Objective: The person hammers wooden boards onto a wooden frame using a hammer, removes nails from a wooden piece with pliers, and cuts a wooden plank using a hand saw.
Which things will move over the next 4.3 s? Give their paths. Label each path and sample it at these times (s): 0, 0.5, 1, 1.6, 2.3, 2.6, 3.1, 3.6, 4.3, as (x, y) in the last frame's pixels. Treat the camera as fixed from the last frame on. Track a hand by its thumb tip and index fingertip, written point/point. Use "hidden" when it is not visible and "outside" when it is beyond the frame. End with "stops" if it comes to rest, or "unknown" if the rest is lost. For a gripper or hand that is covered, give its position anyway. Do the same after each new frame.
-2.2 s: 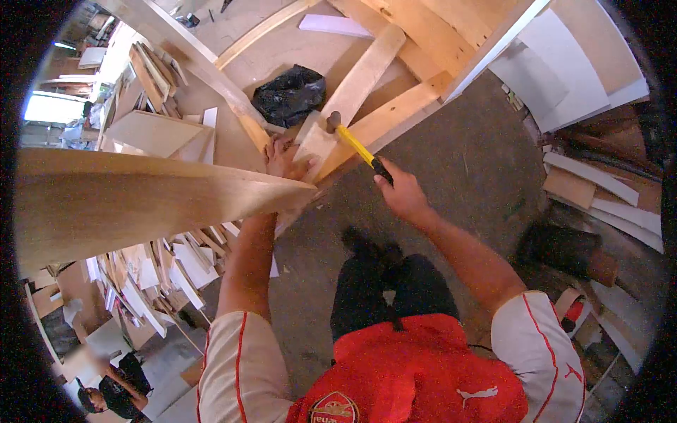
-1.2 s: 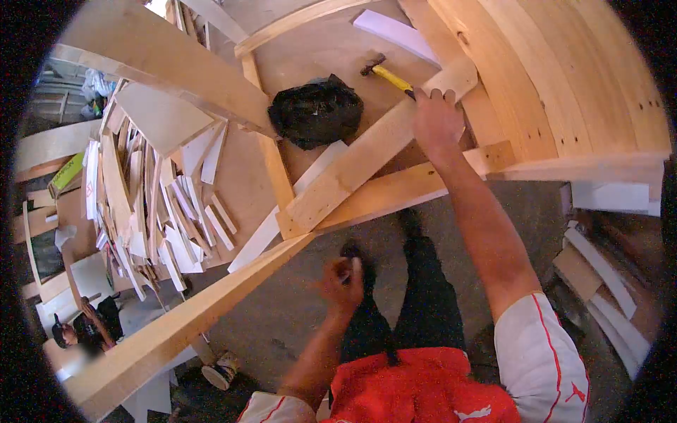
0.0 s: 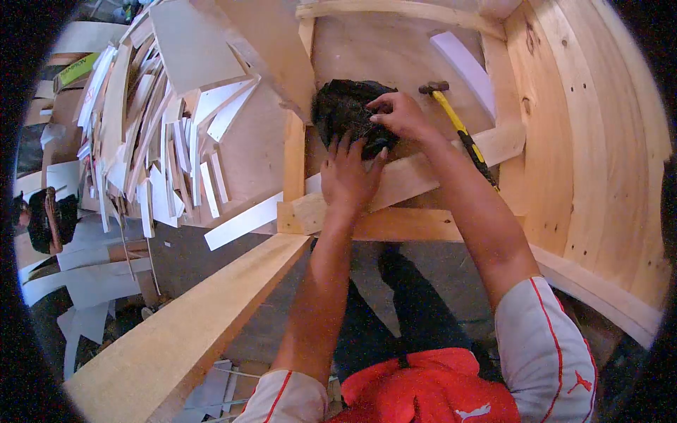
hammer with yellow and black handle: (459, 128) (459, 128) (459, 128) (459, 128) (459, 128) (459, 128) (462, 129) (458, 165) (345, 234)
small metal nails: hidden hidden hidden (352, 179) (304, 202) (300, 202) (287, 202) stops
left hand: (383, 154)/(360, 140) (381, 157)/(360, 145) (381, 156)/(360, 145) (337, 263)/(332, 255) (295, 210)/(299, 199) (302, 206)/(300, 200) stops
right hand: (372, 120)/(372, 108) (370, 117)/(368, 108) (361, 115)/(360, 108) (347, 171)/(347, 162) (310, 205)/(308, 197) (307, 210)/(302, 199) (455, 145)/(472, 131) (464, 189)/(468, 180) (369, 273)/(361, 246)

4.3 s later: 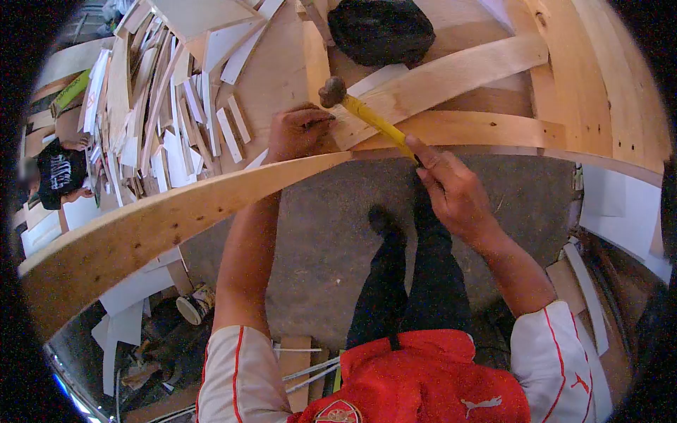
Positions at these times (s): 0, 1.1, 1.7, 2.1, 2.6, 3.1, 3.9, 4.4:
hammer with yellow and black handle: (389, 131) (389, 137) (372, 127) (372, 126) (368, 136) (360, 121) (414, 100) (383, 131)
right hand: (422, 176)/(410, 138) (425, 178)/(412, 142) (417, 169)/(395, 129) (422, 175)/(396, 139) (421, 173)/(393, 139) (433, 172)/(390, 134) (456, 145)/(439, 106) (424, 172)/(406, 135)

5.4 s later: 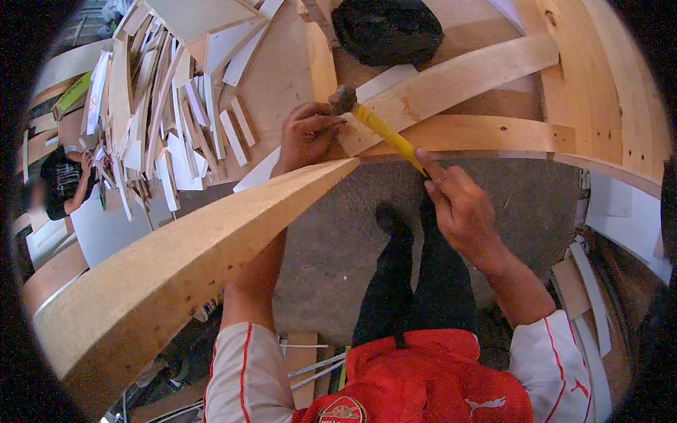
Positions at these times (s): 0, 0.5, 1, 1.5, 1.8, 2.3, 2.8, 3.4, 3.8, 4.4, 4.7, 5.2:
hammer with yellow and black handle: (395, 141) (393, 137) (394, 143) (394, 126) (399, 134) (379, 150) (397, 146) (390, 148) (381, 151) (378, 151) (380, 149) (460, 144)
left hand: (337, 127)/(336, 120) (338, 128)/(335, 122) (325, 125)/(326, 120) (323, 121)/(324, 118) (322, 119)/(324, 121) (317, 120)/(321, 121) (322, 119)/(325, 121) (321, 118)/(324, 121) (321, 117)/(321, 119) (320, 117)/(320, 120) (318, 116)/(323, 119) (357, 124)/(346, 108)
right hand: (430, 188)/(420, 148) (432, 189)/(416, 155) (432, 187)/(418, 152) (430, 185)/(418, 144) (429, 191)/(420, 153) (422, 192)/(403, 161) (423, 193)/(408, 162) (424, 199)/(405, 164) (424, 193)/(404, 161) (424, 196)/(402, 159) (421, 199)/(401, 164) (467, 193)/(476, 159)

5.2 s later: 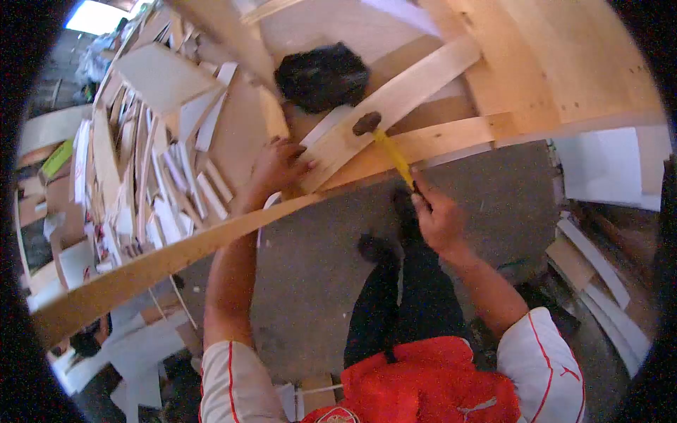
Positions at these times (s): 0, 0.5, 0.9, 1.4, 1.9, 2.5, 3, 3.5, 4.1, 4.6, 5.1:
hammer with yellow and black handle: (397, 159) (420, 145) (426, 129) (427, 142) (428, 117) (416, 108) (408, 117) (405, 138) (411, 129) (407, 123) (407, 123)
left hand: (312, 165)/(301, 153) (311, 157)/(305, 152) (269, 173)/(279, 169) (290, 210)/(270, 196) (288, 218)/(293, 192) (278, 217)/(259, 215) (273, 213)/(249, 212) (330, 187)/(298, 195) (369, 133)/(332, 117) (355, 129)/(327, 118) (357, 127)/(326, 119)
right hand: (415, 198)/(413, 167) (431, 187)/(435, 159) (436, 172)/(441, 143) (442, 169)/(442, 142) (448, 135)/(439, 114) (426, 120)/(428, 111) (426, 127)/(419, 109) (423, 137)/(407, 121) (415, 124)/(415, 112) (349, 69)/(345, 62) (328, 84)/(326, 74)

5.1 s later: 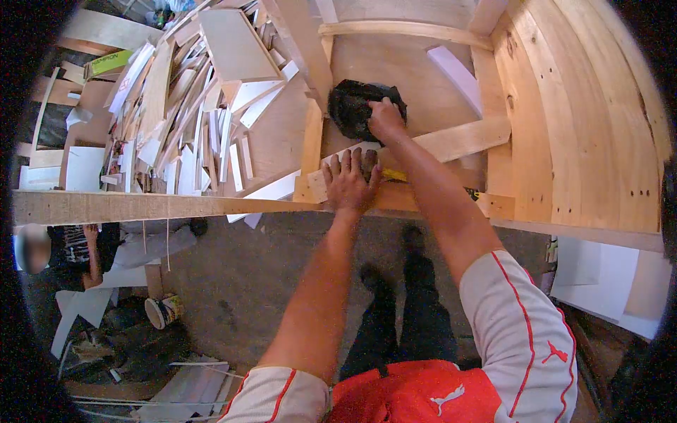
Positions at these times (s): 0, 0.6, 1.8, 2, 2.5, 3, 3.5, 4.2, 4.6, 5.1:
small metal nails: hidden (374, 107) (378, 109) (376, 106) (377, 102) hidden hidden (381, 110) (385, 106) (398, 156)
left hand: (377, 165)/(355, 148) (378, 164)/(356, 150) (378, 165)/(356, 152) (378, 166)/(355, 150) (378, 166)/(356, 150) (378, 165)/(357, 150) (378, 165)/(356, 151) (379, 165)/(357, 151) (379, 166)/(354, 150) (390, 174)/(394, 156)
right hand: (370, 118)/(372, 108) (373, 108)/(375, 104) (378, 107)/(377, 107) (377, 105)/(376, 103) (377, 103)/(377, 105) (380, 102)/(380, 99) (384, 113)/(382, 109) (382, 110)/(383, 106) (385, 107)/(380, 97) (398, 158)/(401, 143)

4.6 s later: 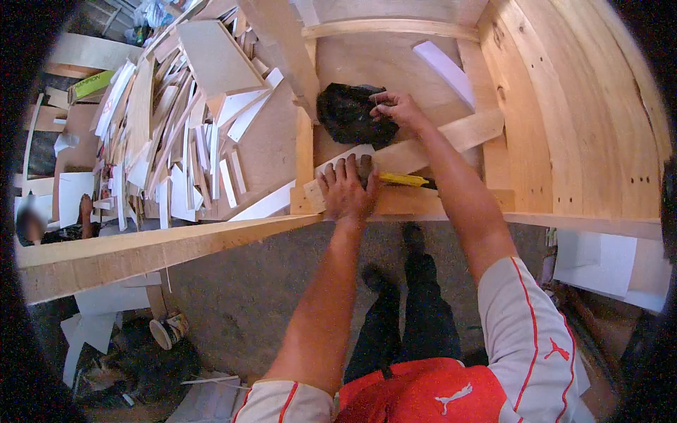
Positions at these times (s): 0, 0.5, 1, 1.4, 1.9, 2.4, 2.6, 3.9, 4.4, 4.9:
hammer with yellow and black handle: (418, 182) (418, 182) (421, 182) (470, 149) (503, 165) (509, 144) (508, 142) (508, 145) (509, 137) (513, 141)
small metal nails: (376, 108) (396, 159) (423, 106) (464, 72) (489, 110) (492, 112) (492, 113) hidden hidden hidden
left hand: (376, 169)/(348, 155) (389, 178)/(392, 159) (424, 109)/(420, 103) (467, 76)/(463, 73) (494, 109)/(487, 109) (494, 113)/(487, 111) (493, 114)/(489, 113) (475, 114)/(466, 110) (471, 122)/(462, 125) (473, 119)/(461, 128)
right hand: (376, 108)/(370, 98) (396, 161)/(398, 145) (427, 192)/(431, 178) (464, 173)/(470, 168) (490, 181)/(495, 180) (497, 166)/(515, 152) (496, 165)/(514, 148) (496, 173)/(510, 155) (497, 163)/(516, 143) (496, 165)/(516, 146)

